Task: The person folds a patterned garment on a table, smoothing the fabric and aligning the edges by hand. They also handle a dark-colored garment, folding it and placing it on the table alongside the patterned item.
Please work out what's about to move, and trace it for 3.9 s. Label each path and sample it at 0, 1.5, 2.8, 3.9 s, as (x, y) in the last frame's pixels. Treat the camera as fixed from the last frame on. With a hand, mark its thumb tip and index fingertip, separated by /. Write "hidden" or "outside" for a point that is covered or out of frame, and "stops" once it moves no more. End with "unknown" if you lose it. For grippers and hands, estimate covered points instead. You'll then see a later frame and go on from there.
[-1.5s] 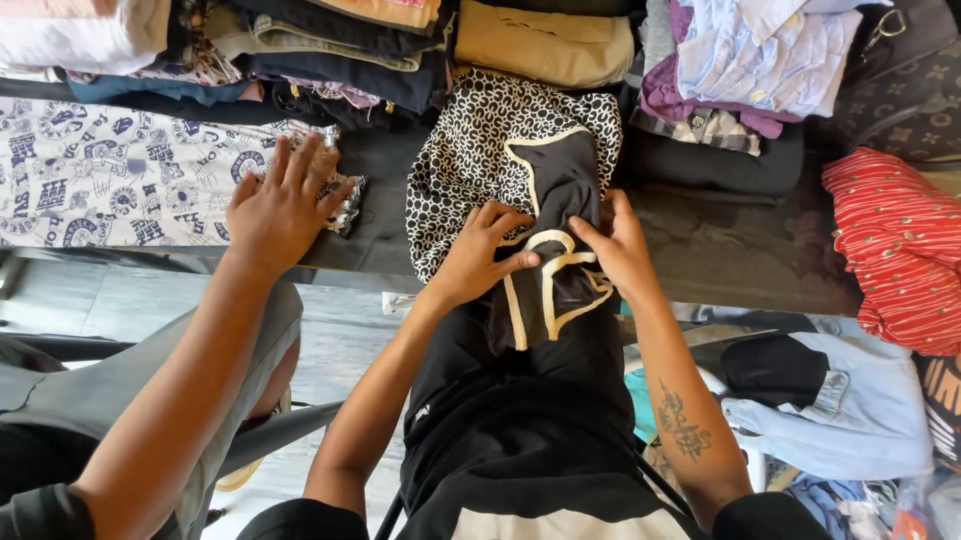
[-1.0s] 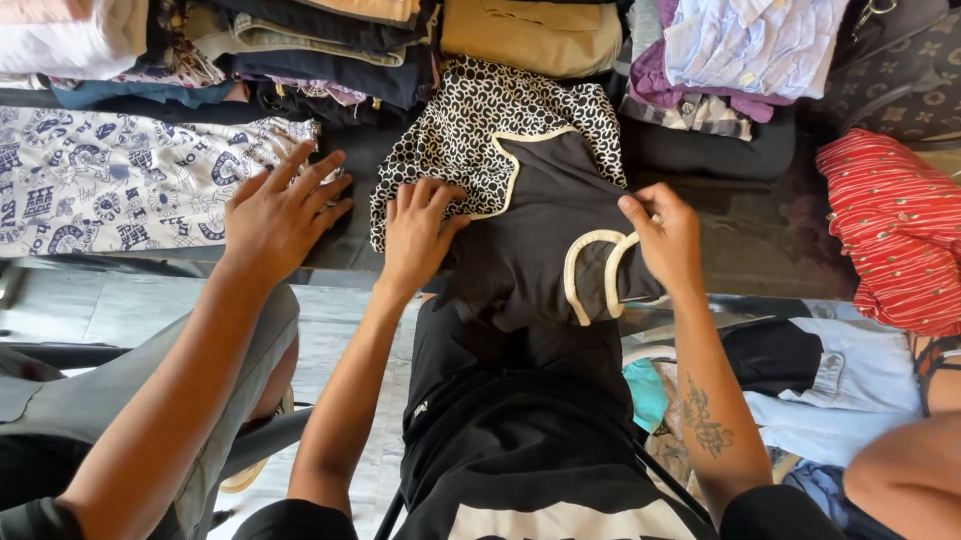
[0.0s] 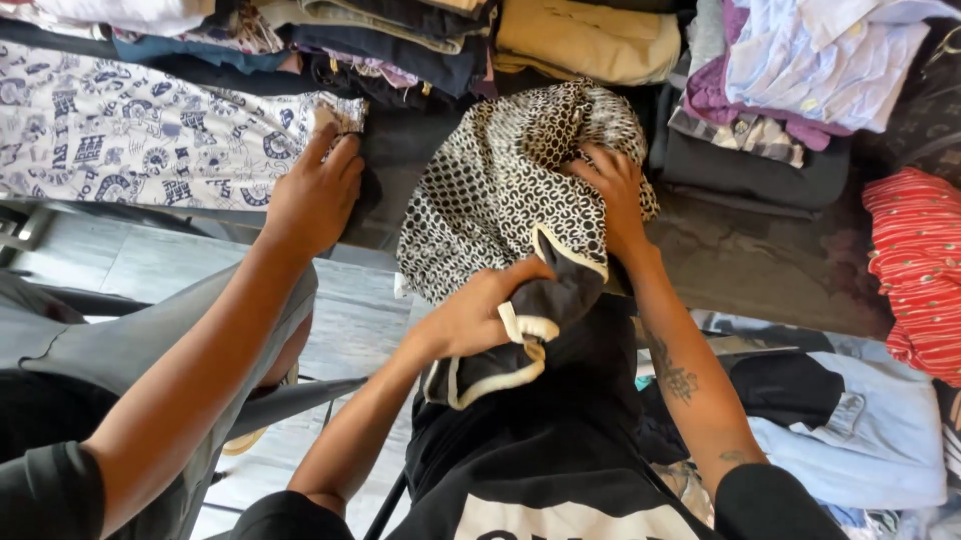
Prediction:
black and white patterned dress with cream-trimmed black top: (518, 218) (599, 190) (569, 257) (596, 229)
left hand: (550, 329)/(560, 280) (378, 147)/(393, 132) (466, 196)/(474, 157) (441, 49)/(446, 49)
right hand: (577, 184)/(575, 149) (744, 214)/(754, 191) (665, 232)/(665, 221) (866, 156)/(924, 160)

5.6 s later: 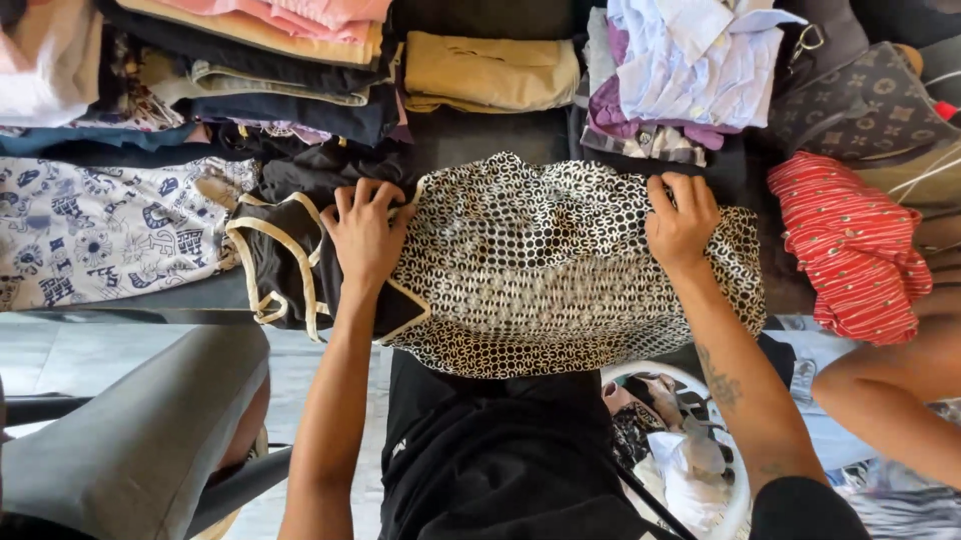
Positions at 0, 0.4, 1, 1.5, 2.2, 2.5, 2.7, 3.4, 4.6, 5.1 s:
black and white patterned dress with cream-trimmed black top: (503, 270) (509, 247) (497, 261) (508, 256) (505, 258) (504, 255) (496, 253) (524, 224) (486, 238) (489, 234)
left hand: (412, 207)/(398, 205) (391, 159)/(375, 159) (369, 207)/(382, 205) (475, 230)/(451, 187) (474, 226)/(453, 185) (474, 223)/(452, 182) (473, 215)/(449, 177) (432, 95)/(446, 97) (423, 205)/(429, 201) (440, 183)/(433, 151)
right hand: (667, 189)/(649, 181) (664, 168)/(648, 144) (608, 282)/(615, 261) (583, 232)/(610, 226) (548, 233)/(576, 217) (554, 221)/(573, 210) (554, 264)/(567, 234) (732, 161)/(740, 134) (587, 268)/(625, 233) (574, 265)/(593, 229)

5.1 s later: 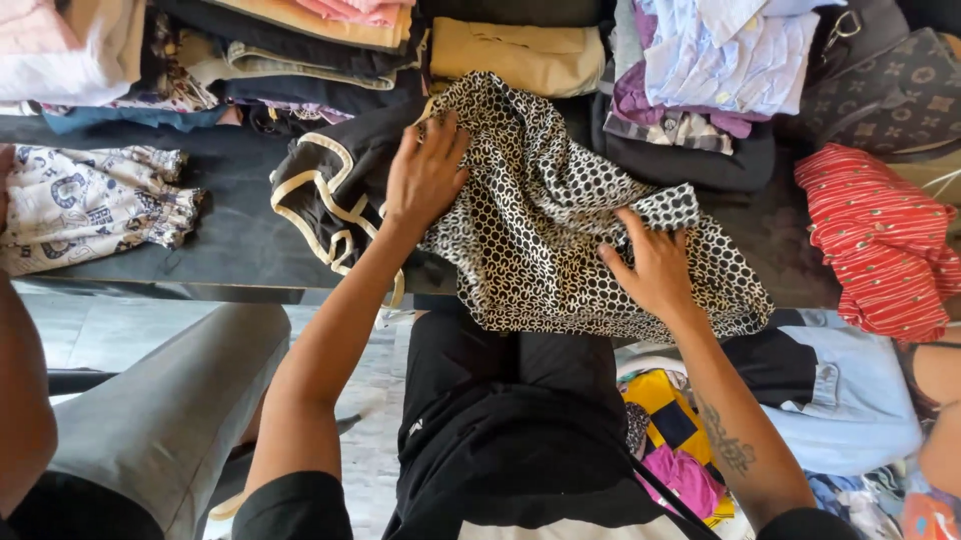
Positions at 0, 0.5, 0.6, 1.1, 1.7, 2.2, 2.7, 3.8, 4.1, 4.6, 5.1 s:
black and white patterned dress with cream-trimmed black top: (514, 213) (511, 207) (512, 212) (513, 215) (500, 210) (502, 215) (504, 215) (502, 210) (504, 205) (516, 193) (508, 202)
left hand: (466, 161)/(460, 128) (449, 165)/(466, 157) (459, 187)/(461, 169) (499, 228)/(471, 163) (470, 188)/(457, 165) (430, 146)/(430, 150) (484, 210)/(464, 162) (456, 179)/(455, 173) (453, 162)/(445, 165) (512, 232)/(502, 213) (468, 267)/(476, 224)
right hand: (598, 245)/(618, 210) (614, 227)/(614, 205) (622, 219)/(618, 198) (649, 250)/(697, 201) (631, 242)/(685, 217) (725, 185)/(718, 165) (631, 238)/(652, 214) (664, 204)/(676, 204) (664, 160)/(654, 162) (584, 244)/(586, 228) (546, 278)/(556, 231)

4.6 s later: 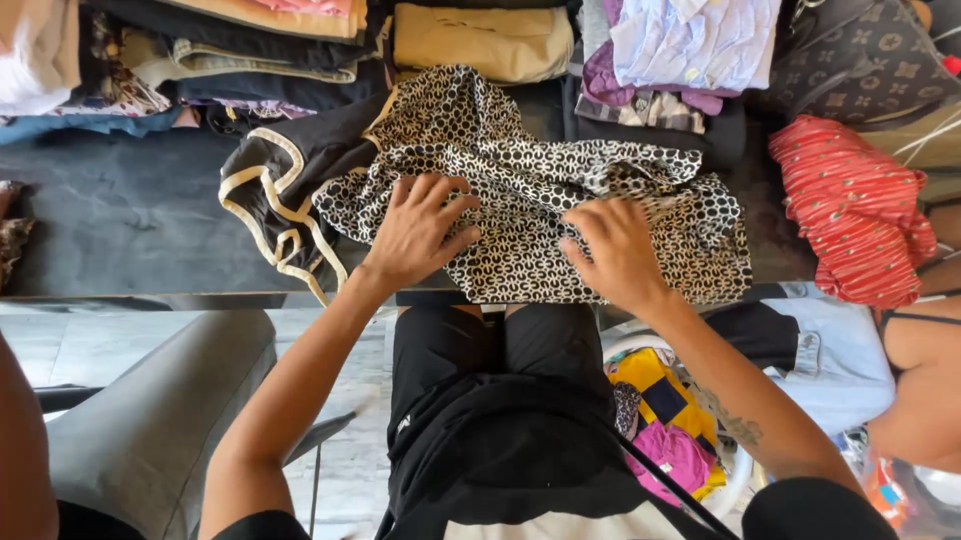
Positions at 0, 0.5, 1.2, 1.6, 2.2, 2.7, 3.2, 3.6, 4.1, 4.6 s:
black and white patterned dress with cream-trimmed black top: (488, 187) (480, 197) (480, 194) (478, 171) (520, 339) (502, 231) (484, 225) (484, 234) (489, 227) (487, 216)
left hand: (484, 228)/(474, 209) (444, 266)/(449, 221) (358, 243)/(387, 203) (323, 196)/(355, 156) (313, 305)/(336, 265) (378, 171)/(373, 107) (437, 234)/(406, 196) (421, 188)/(400, 157) (444, 231)/(416, 204) (457, 177)/(417, 138)
right hand: (560, 235)/(562, 219) (524, 272)/(532, 223) (593, 303)/(577, 263) (636, 212)/(617, 168) (771, 264)/(739, 223) (668, 181)/(666, 132) (569, 238)/(554, 205) (611, 174)/(613, 179) (572, 255)/(582, 223) (565, 202)/(582, 185)

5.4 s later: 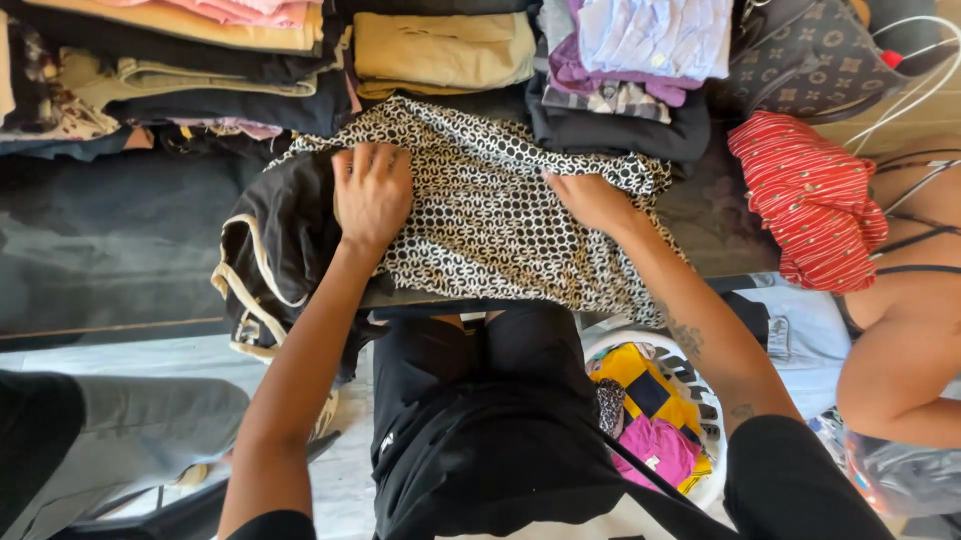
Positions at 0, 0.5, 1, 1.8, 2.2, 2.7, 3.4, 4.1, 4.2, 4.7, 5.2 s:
black and white patterned dress with cream-trimmed black top: (458, 210) (468, 213) (456, 206) (475, 209) (475, 198) (484, 208) (515, 119) (491, 223) (492, 229) (489, 225) (518, 220)
left hand: (404, 162)/(403, 159) (454, 202)/(435, 177) (430, 219)/(415, 170) (435, 214)/(424, 169) (429, 213)/(425, 170) (463, 296)/(446, 287) (331, 80)/(334, 87) (437, 232)/(451, 227) (494, 207)/(510, 199) (591, 180)/(598, 178) (610, 88)/(608, 44)
right hand: (553, 191)/(553, 192) (554, 250)/(552, 211) (549, 210)/(540, 182) (688, 301)/(717, 288) (781, 204)/(799, 181) (748, 190)/(749, 186) (773, 29)/(803, 16) (712, 296)/(706, 282) (695, 246)/(707, 238) (667, 225)/(680, 161) (736, 117)/(705, 85)

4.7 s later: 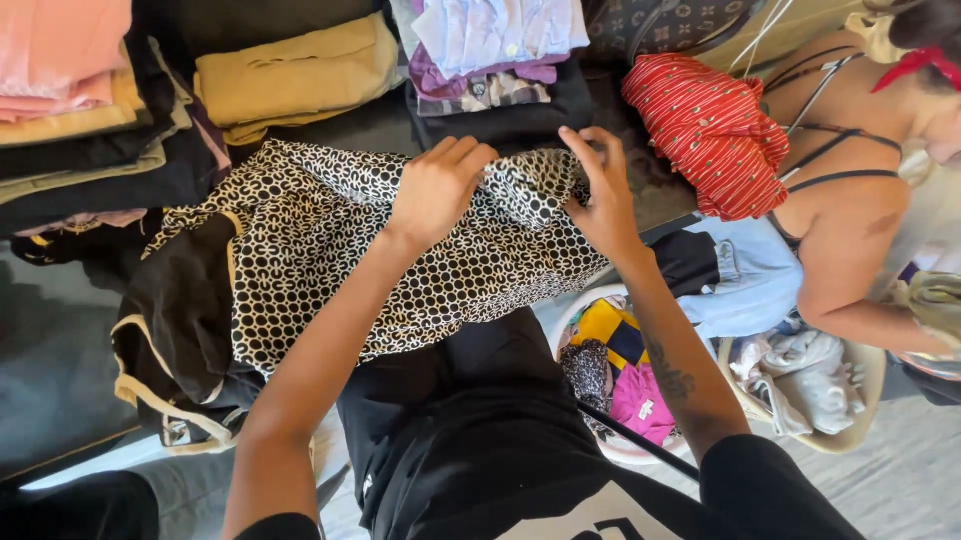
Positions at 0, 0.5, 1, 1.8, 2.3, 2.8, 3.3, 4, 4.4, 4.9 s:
black and white patterned dress with cream-trimmed black top: (383, 247) (403, 239) (370, 243) (381, 244) (391, 243) (383, 241) (380, 237) (377, 238) (367, 241) (364, 238)
left hand: (481, 169)/(488, 165) (464, 73)/(439, 29) (496, 226)/(485, 201) (459, 231)/(424, 247) (394, 215)/(383, 213) (368, 249)/(322, 210) (356, 230)/(315, 189) (347, 230)/(312, 184) (351, 229)/(314, 197) (336, 229)/(316, 208)
right hand: (573, 193)/(562, 128) (601, 70)/(559, 46) (570, 122)/(606, 68) (515, 207)/(521, 178) (512, 208)/(520, 180) (489, 228)/(508, 192) (498, 211)/(504, 170) (476, 209)/(516, 206) (519, 199)/(499, 173) (516, 213)/(496, 191)

